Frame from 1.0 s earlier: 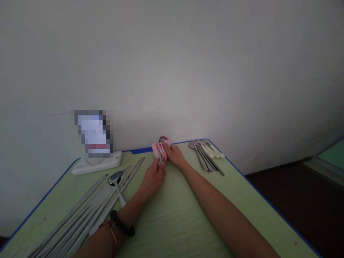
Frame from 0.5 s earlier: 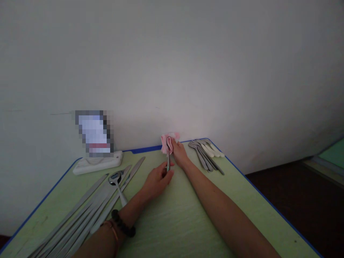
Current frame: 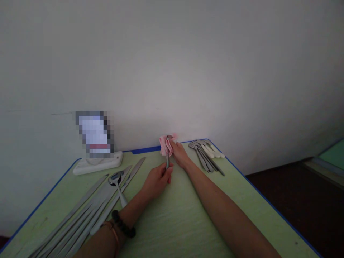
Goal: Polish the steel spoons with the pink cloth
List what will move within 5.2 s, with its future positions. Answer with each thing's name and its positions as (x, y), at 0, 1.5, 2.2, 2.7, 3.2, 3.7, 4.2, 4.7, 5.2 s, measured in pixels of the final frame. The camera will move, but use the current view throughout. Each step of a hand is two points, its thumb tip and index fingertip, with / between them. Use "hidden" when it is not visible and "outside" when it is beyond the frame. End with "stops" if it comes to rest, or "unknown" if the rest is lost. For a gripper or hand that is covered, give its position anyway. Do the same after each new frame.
left hand: (172, 168)/(174, 170) (174, 173)/(175, 176) (175, 174)/(175, 176) (175, 174)/(174, 178) (173, 171)/(172, 181) (174, 174)/(171, 183) (174, 175)/(171, 183) (173, 177)/(170, 185) (172, 174)/(175, 180)
right hand: (169, 139)/(166, 144) (167, 140)/(165, 147) (167, 140)/(165, 148) (167, 140)/(165, 148) (169, 139)/(164, 145) (170, 138)/(165, 144) (168, 139)/(164, 145) (172, 137)/(167, 142) (165, 144)/(165, 152)

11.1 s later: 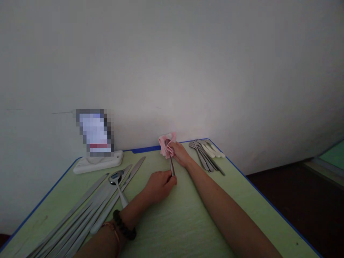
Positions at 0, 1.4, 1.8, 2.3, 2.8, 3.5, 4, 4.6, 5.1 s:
pink cloth: (167, 145) (165, 146) (161, 147) (162, 147) (161, 147) (161, 147) (165, 145) (169, 143) (167, 145)
steel spoon: (171, 158) (165, 157) (163, 159) (164, 162) (164, 162) (165, 162) (165, 154) stops
left hand: (174, 176)/(174, 184) (168, 163)/(167, 178) (168, 166)/(167, 181) (169, 170)/(167, 183) (169, 168)/(167, 181) (171, 168)/(168, 182) (164, 159)/(169, 163) (164, 159)/(169, 160) (165, 158)/(168, 159)
right hand: (168, 145)/(169, 147) (166, 140)/(164, 145) (162, 141)/(160, 146) (164, 140)/(162, 147) (161, 143)/(160, 146) (161, 144)/(162, 146) unknown

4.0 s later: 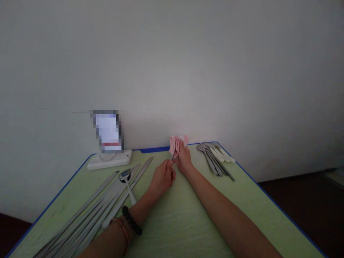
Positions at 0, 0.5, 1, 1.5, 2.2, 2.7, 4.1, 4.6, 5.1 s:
pink cloth: (173, 147) (177, 144) (175, 147) (182, 145) (169, 148) (168, 149) (166, 152) (179, 142) (173, 148)
steel spoon: (174, 156) (173, 156) (173, 157) (178, 156) (172, 146) (171, 148) (169, 154) (175, 158) (173, 159)
left hand: (173, 161)/(177, 165) (172, 161)/(176, 162) (173, 160)/(176, 161) (174, 162)/(177, 166) (171, 159)/(171, 167) (172, 160)/(171, 171) (173, 160)/(172, 170) (176, 168)/(174, 180) (176, 167)/(172, 176)

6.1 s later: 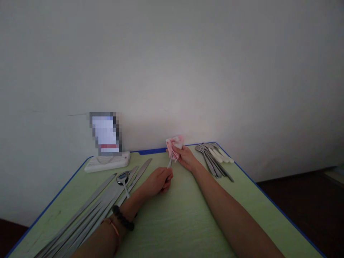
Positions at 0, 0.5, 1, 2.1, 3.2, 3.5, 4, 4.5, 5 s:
pink cloth: (174, 146) (174, 149) (173, 150) (176, 150) (173, 151) (177, 148) (174, 150) (170, 158) (170, 158)
steel spoon: (170, 161) (173, 163) (171, 164) (174, 164) (172, 162) (173, 161) (162, 146) (183, 157) (216, 152)
left hand: (172, 168)/(168, 179) (176, 171)/(171, 182) (175, 169)/(171, 180) (177, 173)/(172, 186) (175, 167)/(173, 182) (175, 167)/(172, 184) (161, 157)/(162, 172) (178, 174)/(176, 183) (183, 185)/(186, 183)
right hand: (172, 147)/(171, 143) (173, 142)/(171, 146) (175, 142)/(171, 143) (173, 143)/(173, 144) (174, 140)/(170, 145) (181, 139)/(173, 145) (178, 142)/(172, 149) (188, 160)/(183, 167) (213, 154)/(213, 162)

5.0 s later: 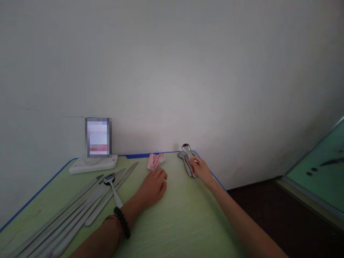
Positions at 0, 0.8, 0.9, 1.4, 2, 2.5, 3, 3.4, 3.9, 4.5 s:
pink cloth: (155, 161) (155, 161) (155, 161) (155, 161) (150, 162) (151, 161) (151, 160) (162, 158) (155, 158) (158, 155)
steel spoon: (191, 156) (183, 160) (181, 159) (175, 159) (178, 164) stops
steel spoon: (114, 190) (114, 190) (114, 190) (114, 190) (114, 190) (114, 184) (123, 182) (131, 175) (144, 169) (143, 167)
left hand: (165, 182)/(167, 181) (161, 173)/(161, 164) (161, 173)/(161, 166) (160, 173)/(161, 167) (134, 181)/(136, 176) (123, 192)/(121, 194) (123, 190)/(118, 191) (132, 182)/(129, 185) (148, 169)/(146, 179) (141, 164)/(148, 173)
right hand: (189, 157)/(188, 164) (186, 162)/(184, 156) (184, 164)/(181, 158) (179, 164)/(178, 164) (159, 169)/(155, 155) (159, 165)/(156, 162) (157, 165)/(157, 161) (161, 157)/(161, 159) (159, 156)/(156, 156) (162, 154)/(160, 153)

